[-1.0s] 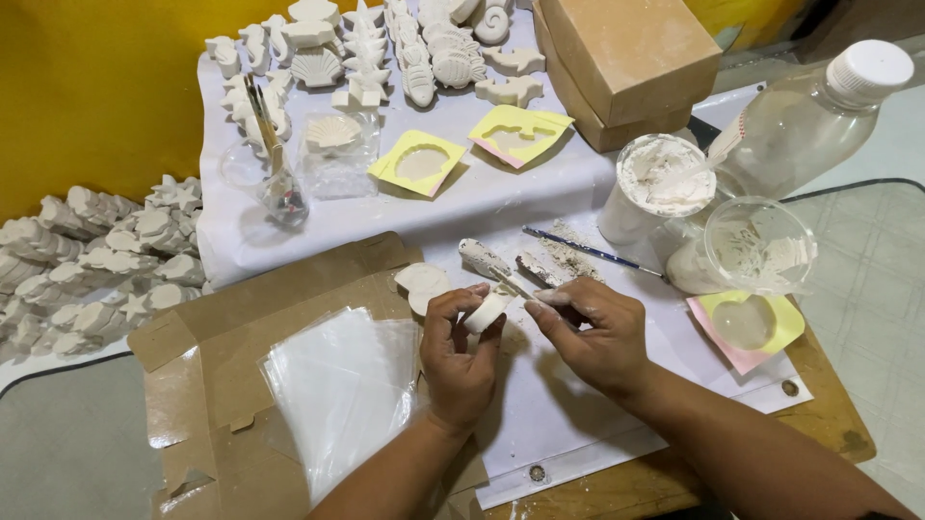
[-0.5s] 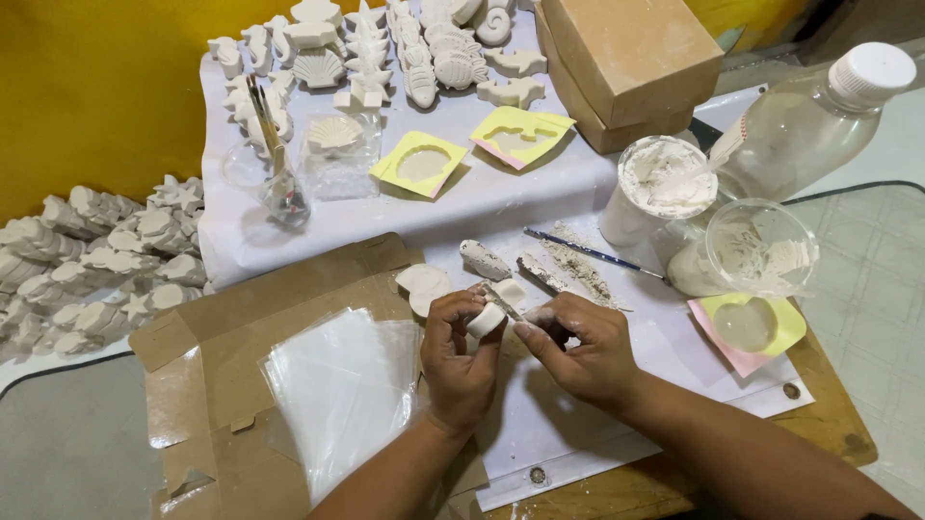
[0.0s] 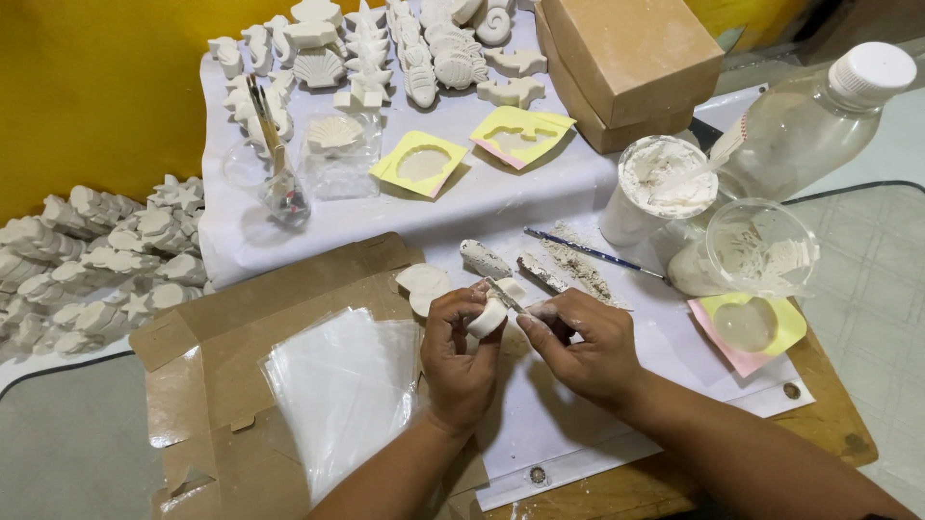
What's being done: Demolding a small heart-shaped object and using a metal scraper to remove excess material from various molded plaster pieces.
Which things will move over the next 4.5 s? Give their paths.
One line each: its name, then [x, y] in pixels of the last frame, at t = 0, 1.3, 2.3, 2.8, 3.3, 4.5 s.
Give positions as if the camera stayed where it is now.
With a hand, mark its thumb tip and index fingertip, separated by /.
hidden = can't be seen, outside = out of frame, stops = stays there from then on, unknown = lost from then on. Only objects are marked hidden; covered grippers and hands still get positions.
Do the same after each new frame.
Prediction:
white plaster spiral shell piece: [493, 309] [484, 306] [487, 307] [486, 299] [475, 304] [459, 306]
thin flat scraper stick: [513, 303] [517, 323] [517, 328] [545, 287] [537, 304] [537, 304]
left hand: [498, 324]/[482, 308] [488, 318]/[470, 308] [496, 317]/[479, 293] [497, 311]/[466, 276] [515, 327]/[465, 273] [413, 302]/[488, 275]
right hand: [523, 319]/[531, 320] [525, 339]/[535, 334] [519, 341]/[522, 333] [559, 275]/[570, 270] [601, 268]/[594, 257] [578, 252]/[598, 243]

